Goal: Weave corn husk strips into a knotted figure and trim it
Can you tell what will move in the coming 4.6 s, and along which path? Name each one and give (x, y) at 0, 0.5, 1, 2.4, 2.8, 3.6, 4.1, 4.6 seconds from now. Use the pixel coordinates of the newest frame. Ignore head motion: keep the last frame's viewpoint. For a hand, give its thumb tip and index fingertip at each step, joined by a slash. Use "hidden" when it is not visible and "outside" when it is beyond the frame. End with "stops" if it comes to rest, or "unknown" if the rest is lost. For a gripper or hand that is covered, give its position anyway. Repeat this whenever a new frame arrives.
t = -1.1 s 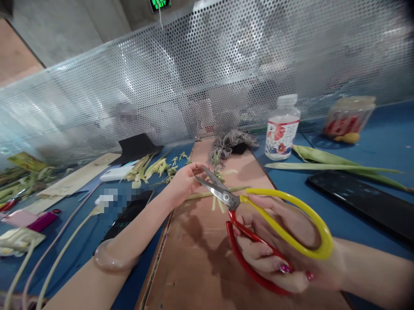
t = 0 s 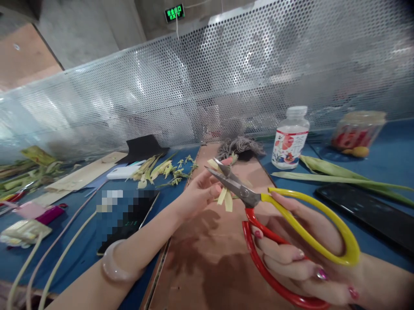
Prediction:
scissors with red and yellow handles: (277, 222) (271, 220) (266, 229) (271, 219) (271, 218) (270, 220) stops
left hand: (222, 187)/(230, 161) (208, 164)/(213, 167) (226, 177)/(225, 193) (225, 183)/(226, 184) (224, 182)/(224, 181) (226, 182)/(223, 185) (226, 181)/(230, 178) (219, 170)/(228, 194)
right hand: (267, 197)/(266, 233) (254, 204)/(266, 238) (251, 219)/(250, 231) (253, 202)/(259, 232) (254, 201)/(258, 230) (252, 202)/(257, 231) (252, 201)/(256, 226) (252, 206)/(251, 230)

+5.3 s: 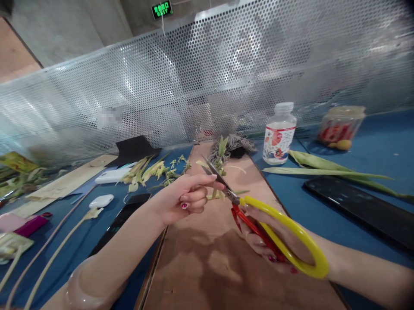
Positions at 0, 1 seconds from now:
left hand: (213, 178)/(224, 190) (217, 181)/(211, 184)

